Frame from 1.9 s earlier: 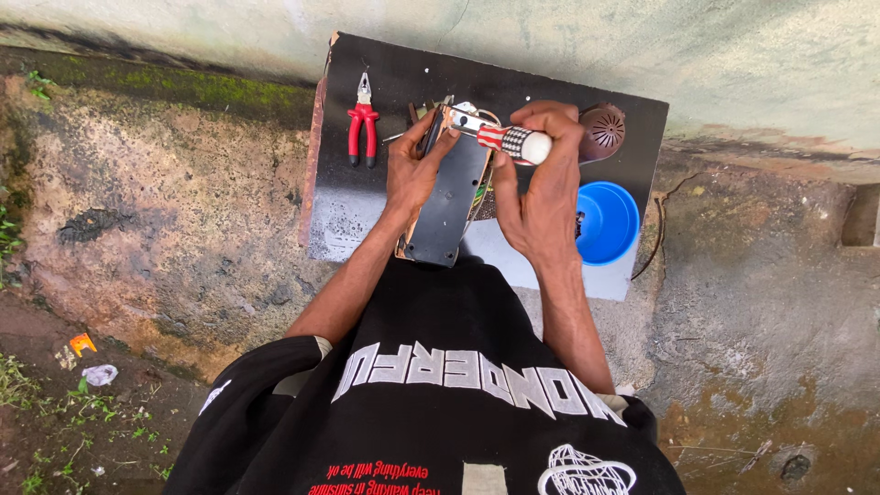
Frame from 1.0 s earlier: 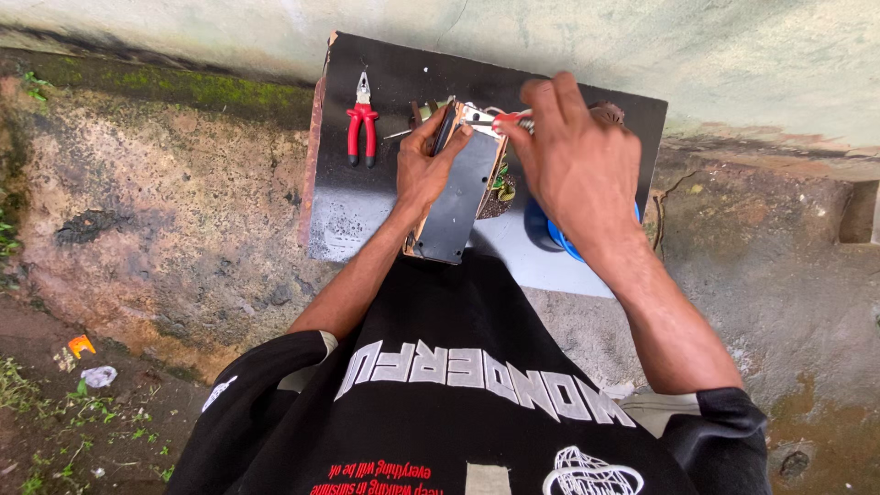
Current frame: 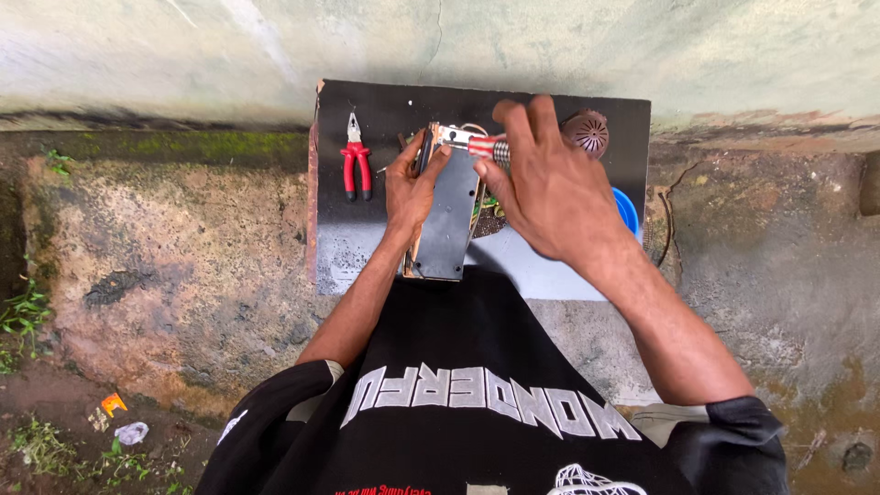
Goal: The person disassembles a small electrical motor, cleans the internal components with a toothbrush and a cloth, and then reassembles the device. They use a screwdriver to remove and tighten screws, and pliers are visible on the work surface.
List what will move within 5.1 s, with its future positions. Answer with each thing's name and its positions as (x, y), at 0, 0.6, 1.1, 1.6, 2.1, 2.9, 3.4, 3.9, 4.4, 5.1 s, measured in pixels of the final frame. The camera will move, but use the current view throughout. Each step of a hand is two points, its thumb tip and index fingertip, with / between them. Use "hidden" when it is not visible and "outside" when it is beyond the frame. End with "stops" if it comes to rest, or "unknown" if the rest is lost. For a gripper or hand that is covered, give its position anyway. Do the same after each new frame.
screwdriver with red and white flag-pattern handle: (488, 146) (476, 154) (487, 159) (498, 159) (485, 151) (467, 134) (469, 133) (468, 136) (492, 170) (543, 215)
fan motor assembly with dark rectangular base: (447, 202) (443, 205) (446, 204) (448, 202) (449, 207) (440, 197) (441, 198) (440, 196) (448, 200) (471, 217)
left hand: (448, 149)/(429, 129) (445, 155)/(426, 133) (452, 155)/(436, 134) (450, 153)/(438, 132) (454, 157)/(437, 135) (441, 143)/(429, 124) (442, 145)/(428, 126) (439, 141)/(425, 122) (455, 155)/(433, 129) (496, 194)/(476, 152)
right hand: (480, 156)/(517, 122) (488, 169)/(495, 140) (494, 154)/(526, 136) (491, 174)/(512, 144) (489, 156)/(496, 116) (470, 147)/(489, 107) (470, 139)/(504, 111) (468, 146)/(496, 111) (496, 192)/(490, 163) (552, 229)/(540, 199)

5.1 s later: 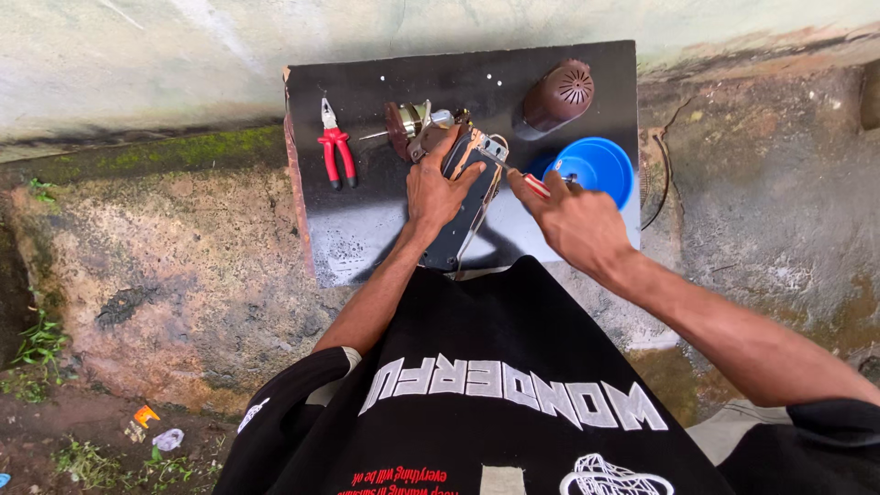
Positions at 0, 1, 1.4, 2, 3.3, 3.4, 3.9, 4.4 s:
screwdriver with red and white flag-pattern handle: (533, 183) (545, 178) (541, 173) (532, 180) (531, 163) (543, 166) stops
right hand: (544, 196)/(528, 166) (550, 190)/(536, 162) (550, 187)/(527, 159) (539, 192)/(539, 168) (543, 177)/(533, 156) stops

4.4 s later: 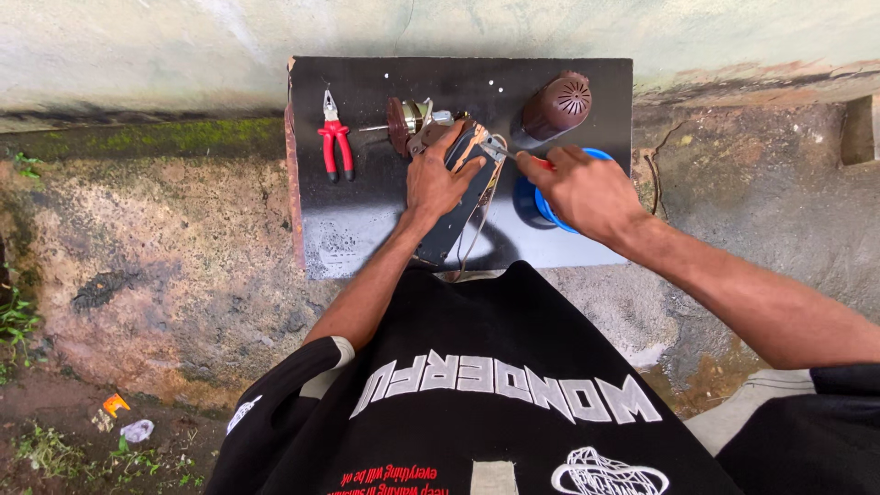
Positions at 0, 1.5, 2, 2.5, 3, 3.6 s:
screwdriver with red and white flag-pattern handle: (539, 164) (535, 163) (545, 183) (603, 195) (585, 181) (580, 188)
fan motor assembly with dark rectangular base: (458, 186) (459, 184) (462, 193) (448, 182) (440, 186) (437, 181)
left hand: (483, 162)/(458, 120) (486, 163)/(461, 120) (487, 173)/(468, 130) (464, 152)/(439, 113) (437, 157)/(413, 117) (434, 185)/(422, 127)
right hand: (544, 178)/(526, 153) (540, 184)/(517, 161) (535, 178)/(523, 168) (603, 200)/(607, 190) (578, 191)/(583, 179) (496, 125)/(482, 126)

